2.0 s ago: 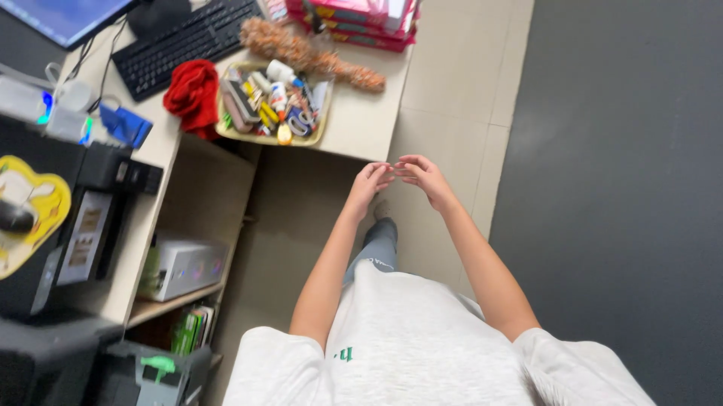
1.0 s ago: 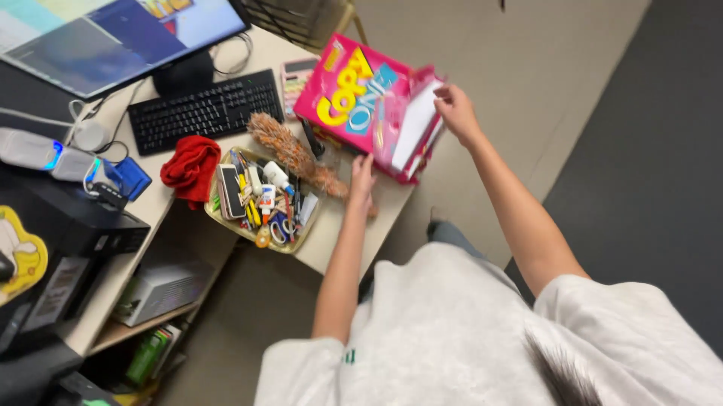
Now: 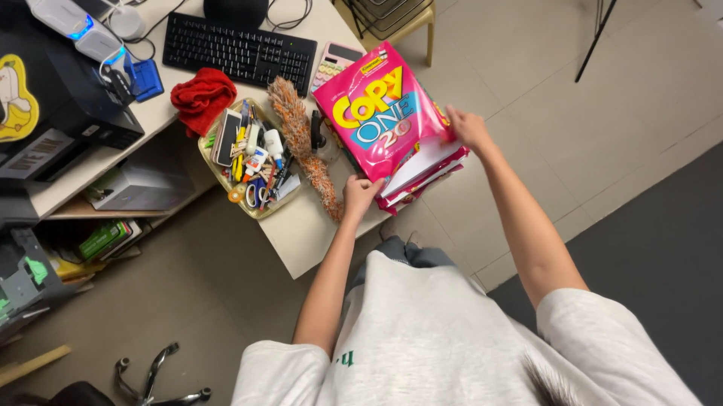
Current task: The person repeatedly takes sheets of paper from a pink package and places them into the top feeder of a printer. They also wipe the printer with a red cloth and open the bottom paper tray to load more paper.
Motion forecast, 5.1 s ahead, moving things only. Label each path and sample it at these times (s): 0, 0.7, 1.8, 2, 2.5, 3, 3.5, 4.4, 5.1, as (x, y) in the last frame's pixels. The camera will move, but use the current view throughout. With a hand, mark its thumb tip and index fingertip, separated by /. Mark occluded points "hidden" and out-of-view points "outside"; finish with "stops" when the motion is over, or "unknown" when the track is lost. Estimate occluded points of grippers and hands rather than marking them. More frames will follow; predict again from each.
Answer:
small pink paper pack with torn flap: (382, 115) (382, 119) (386, 123) (381, 127) (384, 124) (411, 137) (442, 133) (417, 172) (388, 128)
large pink paper pack: (420, 178) (420, 178) (420, 178) (427, 183) (440, 169) (463, 186) (481, 193) (452, 242) (430, 187)
left hand: (381, 176)/(373, 185) (386, 176)/(371, 176) (381, 164)/(369, 176) (377, 162)/(376, 173) (387, 151)/(385, 162) (414, 161)/(412, 165) (441, 157)/(416, 166) (402, 214)/(395, 208) (379, 164)/(376, 168)
right hand: (446, 110)/(450, 116) (423, 129)/(440, 116) (433, 124)/(445, 119) (424, 134)/(442, 117) (440, 114)/(439, 122) (474, 133)/(466, 137) (501, 137)/(495, 144) (473, 187)/(464, 183) (437, 131)/(437, 132)

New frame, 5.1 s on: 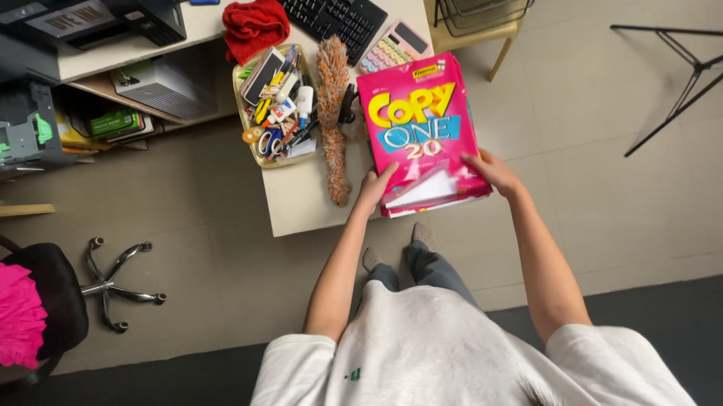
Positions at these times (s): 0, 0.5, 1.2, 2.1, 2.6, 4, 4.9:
small pink paper pack with torn flap: (420, 130) (417, 133) (421, 198) (278, 236) (299, 210) (310, 196) (310, 196)
large pink paper pack: (435, 205) (420, 139) stops
orange fluffy duster: (333, 118) (333, 118) (333, 118) (330, 111) (317, 105) (333, 149) (333, 149)
left hand: (395, 165)/(391, 165) (394, 168)/(374, 167) (397, 231)/(398, 221) (282, 271)/(273, 260) (322, 239)/(319, 228) (414, 219)/(412, 198) (417, 217)/(425, 213)
right hand: (464, 155)/(464, 156) (453, 148)/(471, 142) (463, 184)/(464, 184) (334, 185)/(328, 175) (321, 172)/(319, 159) (452, 212)/(438, 184) (458, 214)/(449, 197)

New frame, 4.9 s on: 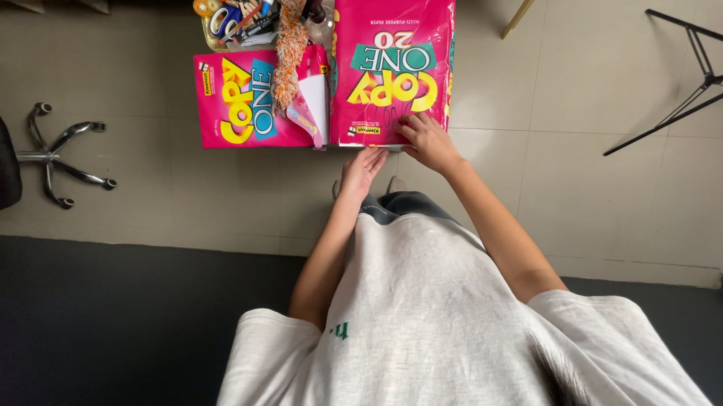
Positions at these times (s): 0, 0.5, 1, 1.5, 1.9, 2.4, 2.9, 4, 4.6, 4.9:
stack of white paper sheets: hidden hidden hidden hidden (374, 145) (382, 150) (386, 179) (418, 112) (405, 33) (418, 28)
left hand: (367, 149)/(377, 147) (365, 149)/(377, 146) (367, 149)/(378, 146) (381, 138)/(382, 131) (383, 144)/(385, 137) (380, 152)/(383, 149) (369, 209)/(371, 212) (342, 138)/(332, 111) (351, 61)/(349, 64) (356, 60)/(358, 57)
right hand: (403, 151)/(397, 130) (403, 149)/(399, 129) (403, 146)/(402, 133) (403, 145)/(405, 136) (405, 147)/(406, 138) (419, 142)/(430, 134) (424, 164)/(420, 158) (435, 156)/(436, 147) (445, 74)/(446, 67) (443, 63)/(445, 55)

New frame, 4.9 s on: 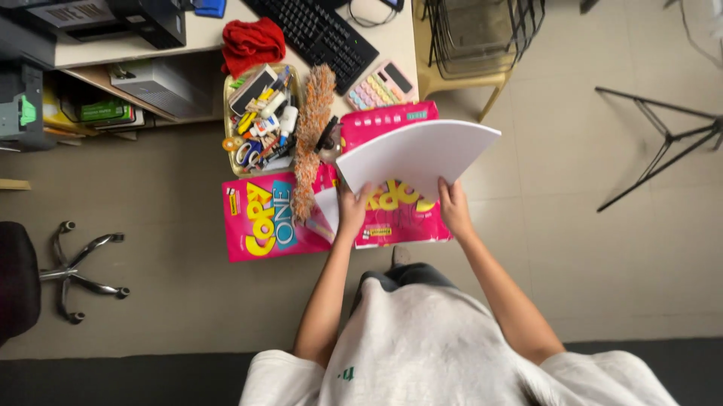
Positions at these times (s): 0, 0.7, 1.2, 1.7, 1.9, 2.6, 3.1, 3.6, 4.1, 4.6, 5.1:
stack of white paper sheets: (416, 156) (242, 177) (92, 242) (10, 200) outside outside outside outside (15, 107) outside outside
left hand: (367, 184)/(368, 179) (227, 233)/(233, 233) (70, 284)/(78, 278) outside/(3, 233) outside outside outside outside outside outside outside
right hand: (441, 180)/(441, 172) (280, 174)/(284, 165) (112, 235)/(117, 226) (11, 192)/(23, 181) outside outside outside outside (20, 114)/(27, 101) outside (0, 121)/outside

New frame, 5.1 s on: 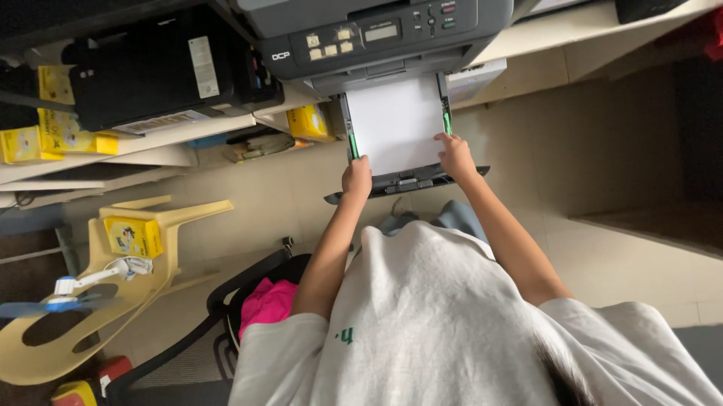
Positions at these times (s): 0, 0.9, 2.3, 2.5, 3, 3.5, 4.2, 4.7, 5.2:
left hand: (369, 168)/(366, 166) (381, 172)/(377, 177) (534, 196)/(539, 177) (631, 237)/(645, 214) outside outside outside outside outside
right hand: (441, 154)/(436, 137) (445, 158)/(441, 154) (551, 194)/(554, 172) (650, 242)/(664, 218) outside outside outside outside outside

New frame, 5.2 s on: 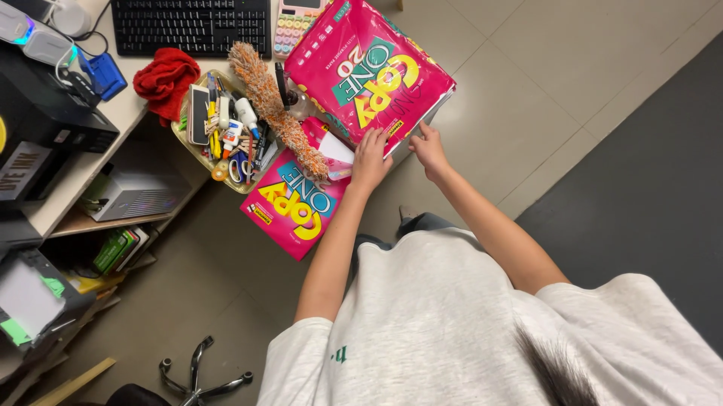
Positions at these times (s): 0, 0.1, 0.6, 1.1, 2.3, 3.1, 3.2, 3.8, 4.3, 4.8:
stack of white paper sheets: hidden hidden hidden hidden hidden hidden hidden (424, 116) (422, 142) (463, 150)
left hand: (389, 156)/(385, 133) (390, 156)/(385, 134) (387, 161)/(383, 142) (392, 164)/(391, 149) (393, 172)/(398, 169) (395, 171)/(398, 165) (396, 171)/(399, 165) (391, 174)/(396, 170) (382, 164)/(388, 162) (430, 183)/(418, 165)
right hand: (412, 136)/(411, 120) (414, 136)/(417, 118) (409, 140)/(415, 115) (411, 138)/(417, 115) (426, 108)/(415, 110) (413, 124)/(418, 105) (417, 122)/(425, 109) (425, 107)/(417, 111) (445, 143)/(434, 143) (562, 153)/(506, 145)

